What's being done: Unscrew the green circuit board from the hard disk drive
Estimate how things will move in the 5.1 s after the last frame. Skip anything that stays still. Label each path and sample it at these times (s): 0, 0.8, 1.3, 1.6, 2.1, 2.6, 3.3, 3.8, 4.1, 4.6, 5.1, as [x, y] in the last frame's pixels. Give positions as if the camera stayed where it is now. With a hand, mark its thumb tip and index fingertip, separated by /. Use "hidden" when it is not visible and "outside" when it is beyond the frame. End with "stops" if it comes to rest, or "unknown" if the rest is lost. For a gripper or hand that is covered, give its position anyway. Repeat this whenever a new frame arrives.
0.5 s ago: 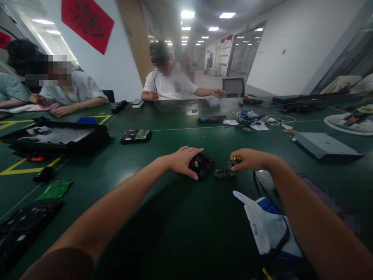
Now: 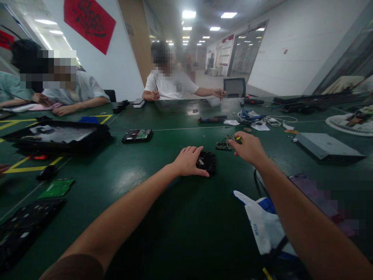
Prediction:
black hard disk drive: [205, 163] [187, 170] [187, 170] [187, 170] [187, 170] [187, 170] [183, 162] [183, 158] [188, 159] [191, 159] [192, 158]
green circuit board: [225, 145] [197, 150] [196, 159] [196, 161] [196, 162] [196, 163] [198, 159] [194, 164] [195, 166] [194, 165] [198, 165]
black and yellow screwdriver: [238, 139] [207, 161] [209, 164] [209, 167] [208, 168] [207, 168] [214, 164] [218, 162] [217, 158] [219, 155] [223, 157]
left hand: [209, 176]/[204, 146] [201, 148]/[196, 141] [195, 160]/[195, 153] [194, 163]/[195, 156] [193, 164]/[195, 157] [194, 160]/[194, 155] [206, 173]/[202, 163] [184, 178]/[194, 167] [179, 179]/[196, 169] [185, 176]/[193, 168] [195, 172]/[194, 167]
right hand: [230, 140]/[231, 141] [203, 158]/[198, 151] [202, 167]/[199, 155] [203, 170]/[199, 160] [203, 169]/[199, 162] [202, 168]/[200, 164] [215, 158]/[216, 158] [212, 163]/[214, 163] [211, 156]/[214, 157] [213, 152]/[217, 156] [218, 157]/[217, 157]

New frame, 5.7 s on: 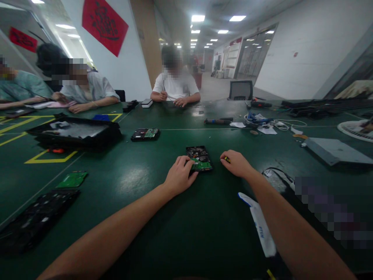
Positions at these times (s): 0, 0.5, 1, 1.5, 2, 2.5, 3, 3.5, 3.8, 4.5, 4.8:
black hard disk drive: [199, 158] [199, 158] [199, 159] [199, 156] [197, 157] [202, 169] [203, 174] [204, 174] [206, 173] [201, 166] [201, 165]
green circuit board: [201, 165] [200, 165] [200, 166] [195, 162] [191, 161] [191, 170] [196, 174] [196, 174] [196, 174] [191, 168] [191, 166]
black and yellow screwdriver: [227, 159] [225, 159] [225, 160] [226, 156] [227, 157] hidden hidden hidden hidden [209, 126] [205, 134]
left hand: [197, 172]/[196, 163] [197, 171]/[192, 158] [196, 172]/[194, 160] [187, 165]/[191, 159] [196, 171]/[190, 158] [187, 183]/[195, 164] [193, 188]/[200, 167] [193, 188]/[200, 167] [193, 187]/[199, 167] [191, 181]/[193, 161] [191, 180]/[193, 160]
right hand: [223, 160]/[221, 160] [222, 160]/[221, 160] [222, 158]/[222, 159] [224, 156]/[224, 157] [225, 156]/[225, 156] [223, 153]/[223, 154] [205, 163]/[205, 165] [208, 164]/[205, 165] [219, 155]/[210, 146] [203, 125]/[207, 116] [199, 134]/[201, 129]

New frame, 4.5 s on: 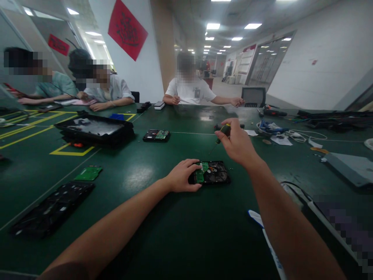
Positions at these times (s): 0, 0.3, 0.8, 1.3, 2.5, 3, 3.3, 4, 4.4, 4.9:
black and yellow screwdriver: [223, 133] [218, 141] [215, 143] [213, 144] [213, 149] stops
left hand: [199, 187]/[203, 167] [200, 186]/[203, 166] [200, 186]/[204, 166] [200, 186]/[204, 166] [201, 184]/[204, 167] [195, 166]/[195, 163] [193, 164]/[192, 167] [197, 168]/[192, 171] stops
right hand: [218, 132]/[222, 123] [213, 140]/[215, 135] [211, 143]/[211, 139] [212, 146]/[210, 144] [212, 141]/[205, 142] [209, 142]/[207, 148] [213, 139]/[206, 143] [212, 139]/[206, 142] [211, 139]/[210, 142] [211, 139]/[209, 143]

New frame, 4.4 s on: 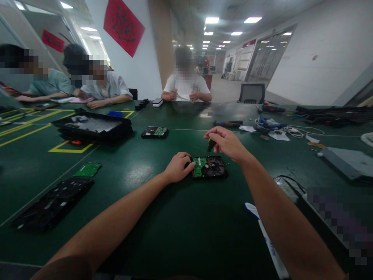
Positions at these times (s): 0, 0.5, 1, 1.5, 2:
left hand: [195, 164]/[191, 166] [195, 164]/[190, 166] [198, 175]/[197, 166] [199, 181]/[198, 166] [200, 180]/[198, 165]

